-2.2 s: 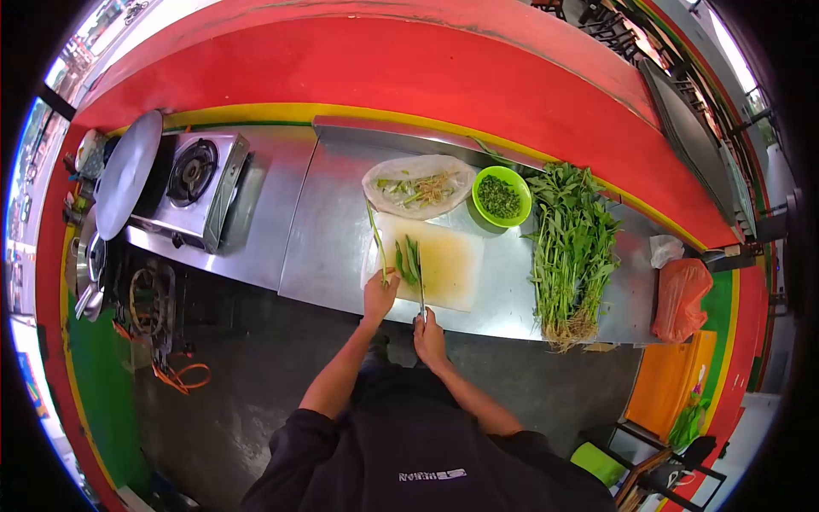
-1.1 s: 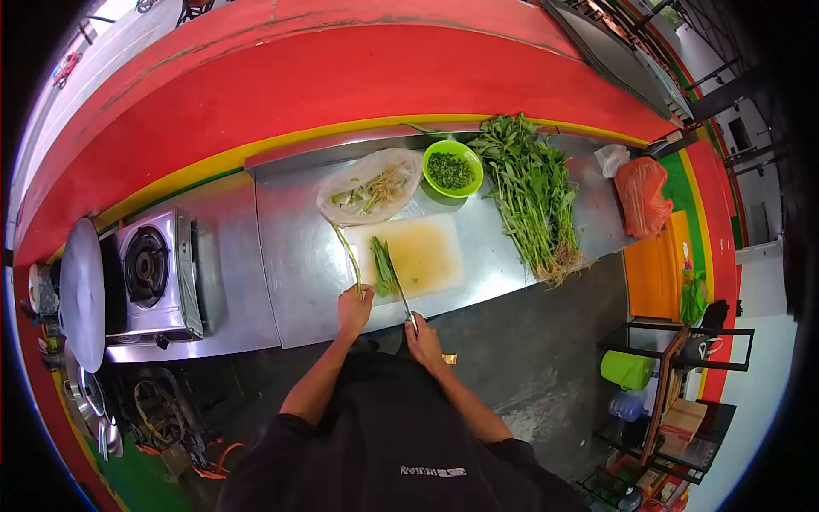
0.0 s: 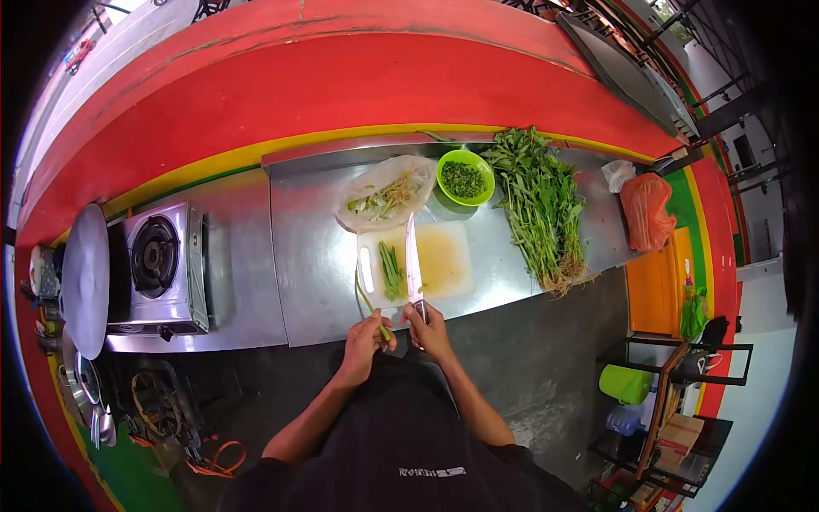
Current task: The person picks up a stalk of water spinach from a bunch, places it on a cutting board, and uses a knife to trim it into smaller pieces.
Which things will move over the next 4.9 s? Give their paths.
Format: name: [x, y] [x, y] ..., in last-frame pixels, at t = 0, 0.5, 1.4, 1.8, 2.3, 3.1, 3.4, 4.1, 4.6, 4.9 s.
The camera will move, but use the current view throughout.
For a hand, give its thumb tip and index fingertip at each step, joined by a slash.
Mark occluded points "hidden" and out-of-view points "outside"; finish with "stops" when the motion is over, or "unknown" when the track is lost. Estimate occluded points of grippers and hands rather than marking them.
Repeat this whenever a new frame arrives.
kitchen knife: [413, 266] [430, 234] [390, 233] [395, 230] [423, 238] [451, 240] [458, 251] [452, 266] [450, 272] [447, 273]
single water spinach stalk: [366, 300] [402, 306] [400, 326] [399, 321] [394, 297] [406, 303] [415, 292] [407, 288] [415, 268] [422, 268]
left hand: [372, 308]/[390, 322] [398, 300]/[421, 329] [399, 280]/[401, 267] [400, 283]/[400, 271] [380, 253]/[381, 245] [408, 239]/[411, 232] [419, 237]/[418, 229] [416, 237]/[416, 228] [426, 239]/[423, 226] [427, 244]/[423, 229]
right hand: [408, 306]/[407, 311] [402, 287]/[405, 278] [388, 296]/[395, 288] [390, 292]/[396, 287] [420, 280]/[415, 283] [445, 286]/[435, 287] [457, 291]/[444, 290] [460, 319]/[455, 303] [459, 337]/[459, 316] [456, 338]/[457, 318]

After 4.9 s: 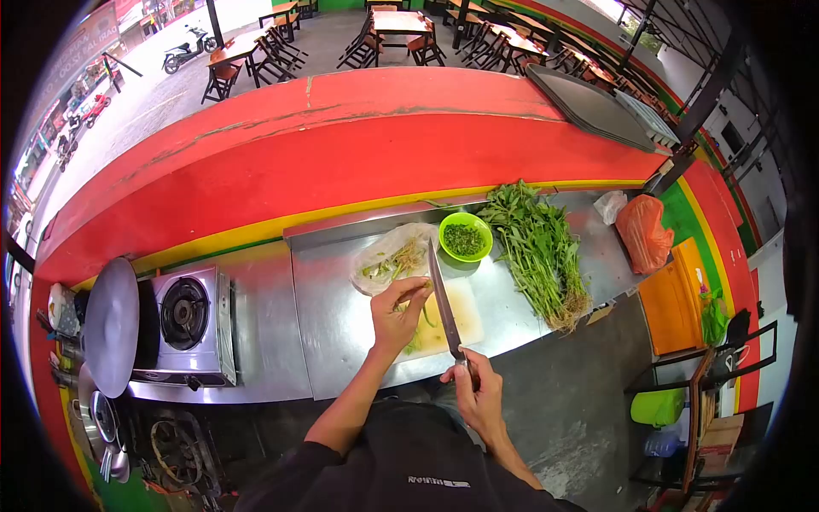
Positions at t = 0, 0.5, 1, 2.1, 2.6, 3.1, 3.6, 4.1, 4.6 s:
single water spinach stalk: [425, 308] [441, 311] [454, 319] [441, 331] stops
left hand: [426, 288]/[422, 277] [436, 293]/[433, 285] [444, 297]/[442, 285] [436, 297]/[434, 287] [437, 294]/[436, 281] [434, 298]/[434, 284] [427, 297]/[425, 282] [433, 296]/[431, 280] [432, 291]/[430, 279]

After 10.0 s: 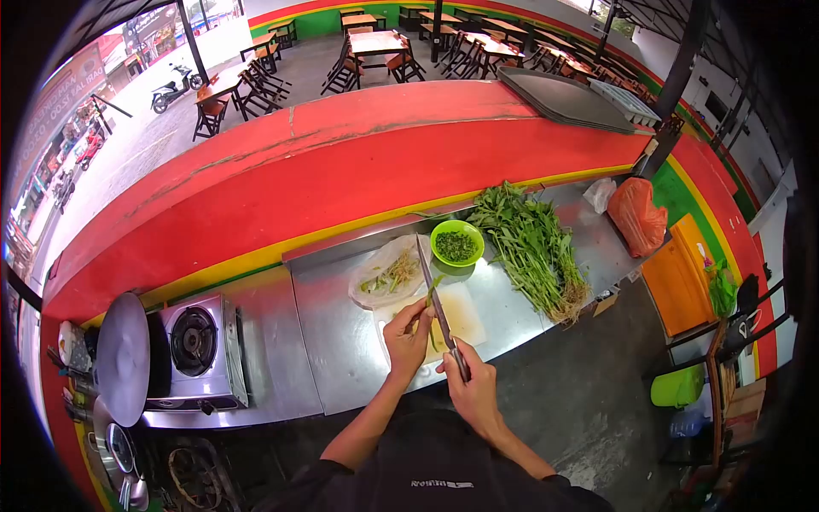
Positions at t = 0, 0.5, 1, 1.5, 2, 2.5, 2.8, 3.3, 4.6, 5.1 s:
kitchen knife: [439, 307] [452, 340] [426, 331] [417, 325] [419, 324] [418, 323] [418, 323] [419, 333] [417, 337] [424, 326]
single water spinach stalk: [430, 320] [442, 306] [451, 307] [468, 302] [464, 291] [462, 282] [460, 277] [459, 279] [469, 282] [467, 290]
left hand: [429, 309]/[427, 295] [420, 303]/[419, 289] [373, 294]/[414, 299] [408, 309]/[414, 307] [409, 309]/[417, 307] unknown

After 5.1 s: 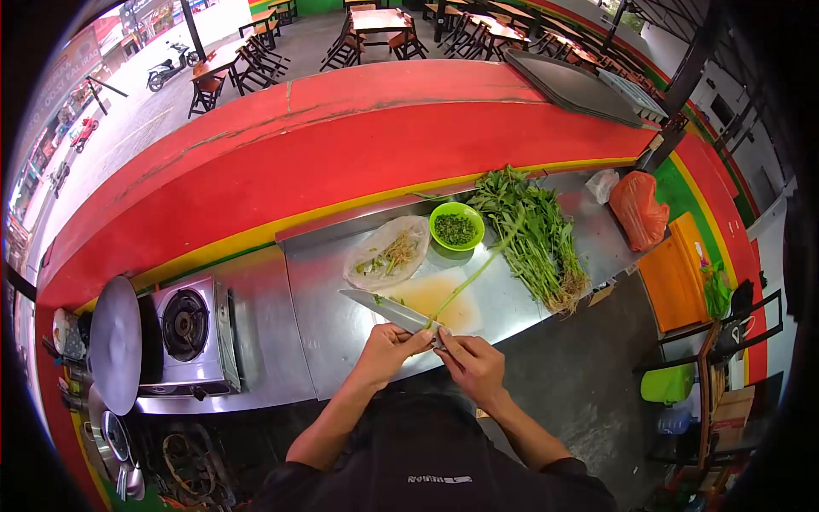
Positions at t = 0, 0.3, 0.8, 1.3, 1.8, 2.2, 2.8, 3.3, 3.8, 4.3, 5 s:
kitchen knife: [423, 316] [428, 309] [410, 324] [410, 321] [417, 316] [413, 318] [433, 311] [430, 322] [435, 329] [443, 337] [443, 361]
single water spinach stalk: [470, 279] [457, 277] [445, 287] [445, 279] [441, 280] [436, 269] [459, 269] [452, 271] [460, 286] [473, 303] [509, 390]
left hand: [427, 330]/[433, 327] [411, 322]/[420, 316] [413, 315]/[413, 310] [408, 315]/[410, 312] [402, 318]/[402, 320] [410, 308]/[411, 314] [404, 317]/[407, 314] [420, 316]/[418, 314] [424, 323]/[421, 330] [431, 338]/[431, 336] [446, 374]/[450, 354]

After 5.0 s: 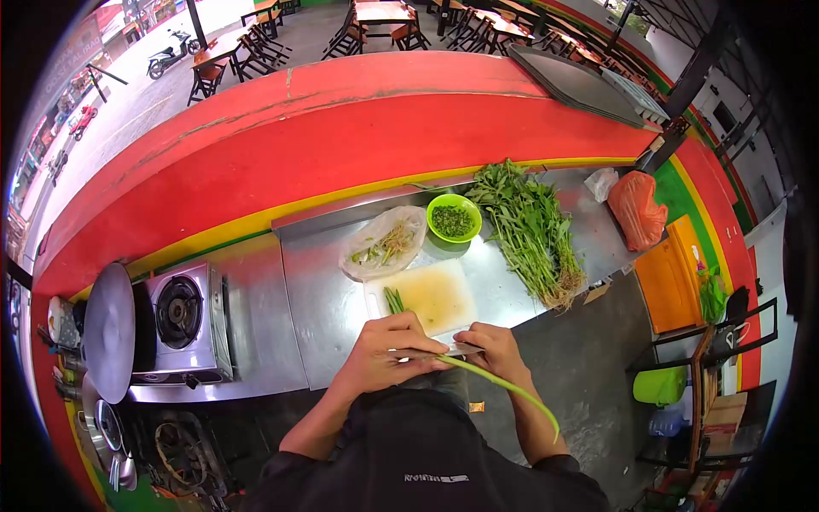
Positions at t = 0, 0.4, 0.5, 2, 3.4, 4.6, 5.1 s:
kitchen knife: [438, 352] [440, 361] [440, 363] [442, 364] [425, 309] [434, 309] [437, 316]
single water spinach stalk: [504, 383] [500, 401] [500, 404] [489, 415] [480, 310] [468, 311] [462, 323]
left hand: [441, 365]/[445, 344] [441, 372]/[449, 353] [440, 374]/[450, 356] [440, 382]/[451, 363] [434, 314]/[433, 294] [423, 305]/[425, 291] [434, 315]/[433, 291]
right hand: [456, 347]/[458, 337] [464, 340]/[467, 332] [466, 339]/[469, 333] [461, 350]/[460, 340] [435, 330]/[438, 321] [445, 320]/[449, 315] [448, 316]/[449, 305]

